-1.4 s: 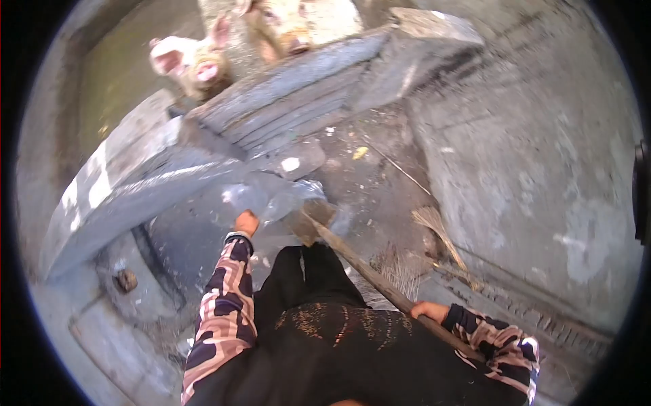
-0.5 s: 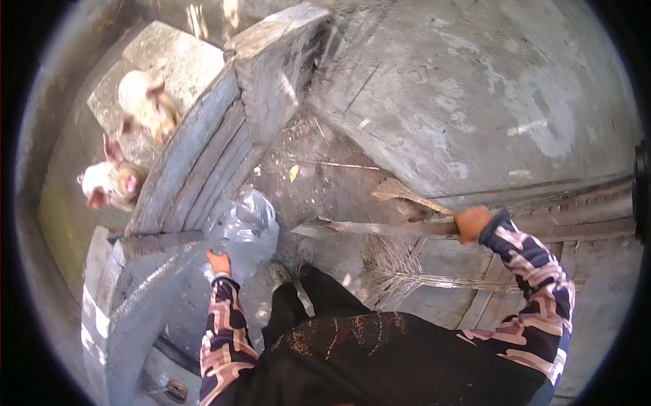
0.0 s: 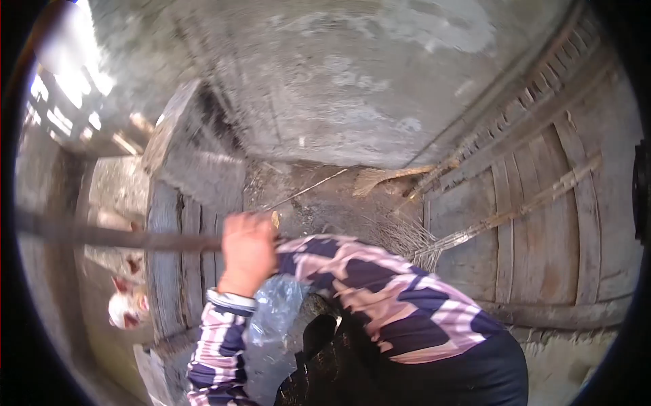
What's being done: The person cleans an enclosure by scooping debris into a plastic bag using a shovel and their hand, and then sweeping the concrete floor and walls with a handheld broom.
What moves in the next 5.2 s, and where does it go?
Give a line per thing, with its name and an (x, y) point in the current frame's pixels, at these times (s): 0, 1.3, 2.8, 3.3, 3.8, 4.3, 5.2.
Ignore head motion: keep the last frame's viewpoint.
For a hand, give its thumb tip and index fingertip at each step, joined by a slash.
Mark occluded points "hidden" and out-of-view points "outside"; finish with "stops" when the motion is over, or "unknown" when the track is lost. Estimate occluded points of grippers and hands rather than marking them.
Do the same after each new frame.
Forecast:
wooden-handled shovel: (163, 242) (350, 210) (330, 210) (308, 217) (304, 214) (296, 230) (280, 247)
short straw hand broom: (402, 173) (408, 177) (383, 209) (309, 200) (304, 200) (331, 222) (294, 233)
left hand: (267, 243)/(263, 234) (358, 230)/(363, 233) (330, 232)/(338, 236) (309, 234)/(314, 236) (303, 229)/(309, 232) (300, 250)/(306, 253) (292, 264)/(295, 267)
right hand: (277, 270)/(275, 266) (425, 169)/(426, 164) (379, 180)/(377, 183) (303, 187)/(304, 189) (296, 188)/(296, 190) (314, 208)/(314, 211) (283, 221)/(287, 223)

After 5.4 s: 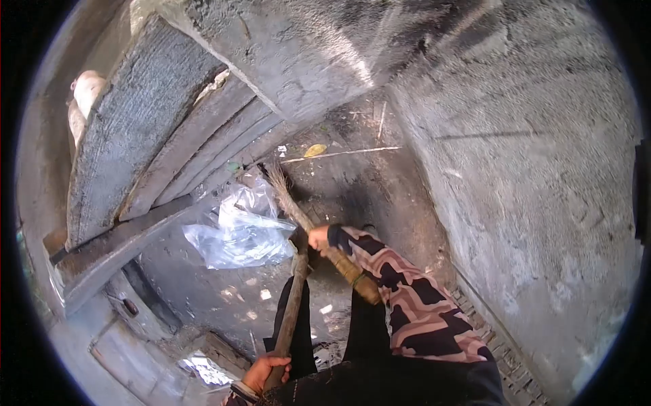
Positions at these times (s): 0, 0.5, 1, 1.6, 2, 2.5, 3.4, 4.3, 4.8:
wooden-handled shovel: (293, 302) (323, 315) (305, 307) (308, 258) (313, 218) (307, 220) (298, 230) (298, 237) (308, 245)
short straw hand broom: (315, 235) (368, 232) (422, 202) (413, 183) (391, 191) (387, 188) (381, 202) (397, 178) (381, 215)
left hand: (288, 360)/(289, 362) (333, 367)/(331, 368) (304, 381)/(293, 376) (295, 333)/(291, 327) (297, 294)/(293, 288) (287, 293)/(283, 288) (275, 302)/(270, 296) (280, 308)/(275, 303) (304, 307)/(296, 302)
right hand: (316, 242)/(318, 242) (373, 246)/(375, 246) (432, 218)/(435, 201) (421, 205)/(423, 202) (396, 205)/(400, 205) (396, 202)/(398, 194) (380, 209)/(382, 212) (400, 193)/(404, 186) (395, 244)/(401, 227)

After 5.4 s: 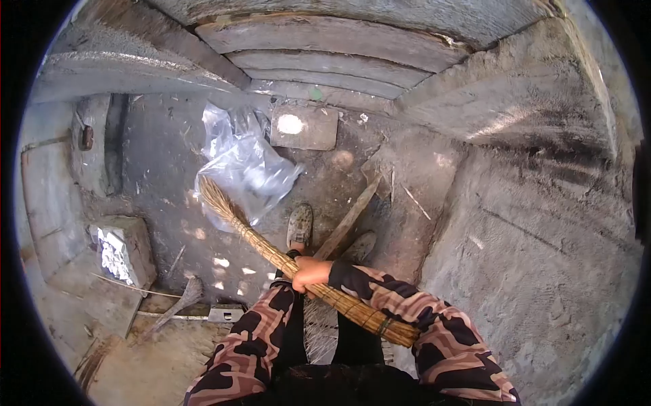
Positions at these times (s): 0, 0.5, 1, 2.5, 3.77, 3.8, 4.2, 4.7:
wooden-handled shovel: (341, 230) (343, 216) (299, 259) (183, 256) (191, 241) (192, 239) (180, 239) (166, 277)
short straw hand broom: (285, 264) (324, 246) (365, 249) (277, 214) (298, 157) (300, 157) (304, 183) (333, 282)
clear plastic bag: (242, 167) (250, 161) (257, 165) (246, 151) stops
thin pale stick: (416, 202) (416, 202) (416, 202) (277, 220) (290, 189) stops
left hand: (314, 274)/(306, 259) (300, 272)/(294, 260) (263, 315)/(256, 307) (158, 320)/(157, 317) (161, 317)/(158, 314) (160, 316)/(156, 313) (158, 315)/(151, 295) (142, 347)/(140, 331)
right hand: (304, 289)/(303, 283) (337, 273)/(336, 259) (369, 275)/(368, 258) (275, 242)/(280, 233) (307, 177)/(312, 173) (309, 177)/(314, 172) (306, 204)/(308, 196) (325, 301)/(327, 295)

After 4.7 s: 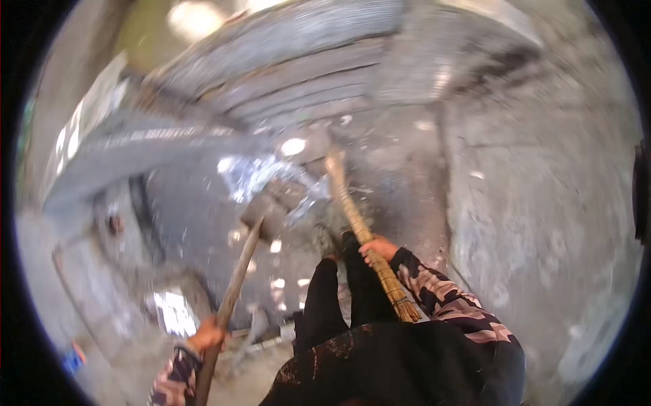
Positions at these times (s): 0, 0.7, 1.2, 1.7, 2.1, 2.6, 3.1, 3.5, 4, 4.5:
wooden-handled shovel: (240, 272) (386, 234) (428, 197) (434, 189) (413, 197) (385, 213) (369, 219) (370, 222) (381, 210) (385, 203)
short straw hand broom: (362, 233) (449, 192) (462, 177) (464, 163) (453, 170) (425, 146) (432, 137) (456, 162) (438, 168) (405, 159)
left hand: (231, 336)/(227, 327) (365, 305)/(362, 314) (429, 254)/(426, 262) (439, 244)/(438, 254) (417, 256)/(413, 258) (392, 279)/(379, 273) (375, 291)/(364, 284) (375, 294)/(366, 286) (389, 280)/(383, 274) (390, 271)/(385, 266)
right hand: (361, 249)/(362, 246) (440, 196)/(436, 202) (453, 189)/(452, 190) (457, 171)/(456, 174) (455, 189)/(454, 193) (440, 162)/(442, 160) (456, 157)/(457, 155) (456, 188)/(458, 190) (442, 192)/(442, 196) (404, 164)/(403, 168)

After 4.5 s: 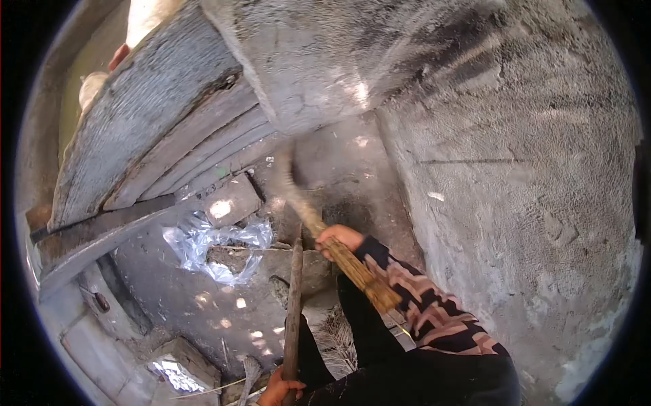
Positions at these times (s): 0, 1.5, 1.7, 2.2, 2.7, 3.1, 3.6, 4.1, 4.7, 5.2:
wooden-handled shovel: (294, 301) (315, 283) (309, 282) (278, 285) (276, 246) (276, 244) (307, 227) (289, 218) (257, 194) (270, 223)
short straw hand broom: (319, 229) (398, 208) (396, 197) (407, 197) (400, 217) (390, 221) (393, 231) (395, 230) (392, 242) (378, 198)
left hand: (303, 382)/(301, 374) (316, 379)/(318, 383) (312, 382)/(312, 387) (262, 365)/(252, 359) (237, 308)/(233, 302) (244, 293)/(240, 290) (280, 285)/(279, 283) (250, 269)/(247, 264) (232, 221)/(228, 216) (247, 250)/(245, 248)
right hand: (319, 237)/(320, 242) (398, 208)/(388, 212) (396, 195)/(385, 198) (406, 219)/(410, 218) (395, 234)/(395, 231) (389, 241)/(388, 242) (394, 259)/(395, 252) (396, 258)/(396, 251) (400, 274)/(399, 264) (375, 216)/(376, 219)

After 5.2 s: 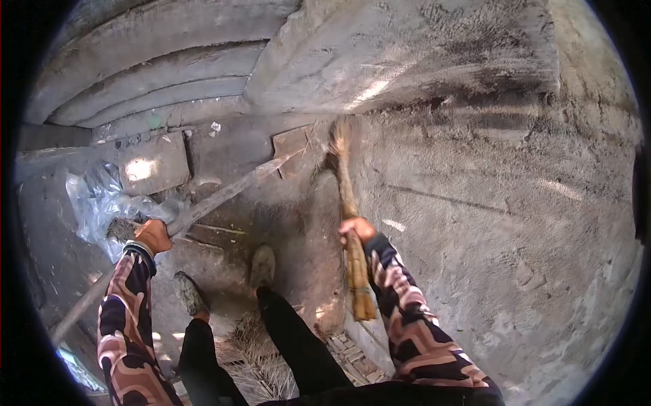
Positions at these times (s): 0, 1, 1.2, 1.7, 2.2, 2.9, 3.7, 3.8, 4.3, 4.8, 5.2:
wooden-handled shovel: (203, 208) (211, 220) (209, 221) (203, 216) (200, 225) (176, 282) (96, 365) (91, 368) (110, 382) (215, 361) (234, 327)
short straw hand broom: (350, 213) (339, 215) (363, 208) (334, 247) (338, 221) (322, 267) (286, 339) (288, 343) (329, 343) (319, 264) (342, 226)
left hand: (166, 239)/(162, 235) (166, 264)/(162, 261) (168, 262)/(164, 259) (148, 265)/(145, 260) (149, 276)/(144, 270) (159, 318)/(152, 307) unknown
right hand: (341, 233)/(341, 237) (344, 234)/(345, 235) (364, 231)/(365, 232) (328, 261)/(327, 264) (335, 242)/(336, 238) (330, 318)/(329, 298) (292, 377)/(292, 360) (294, 378)/(293, 362) (324, 358)/(322, 357) (316, 260)/(309, 264) (333, 230)/(332, 233)

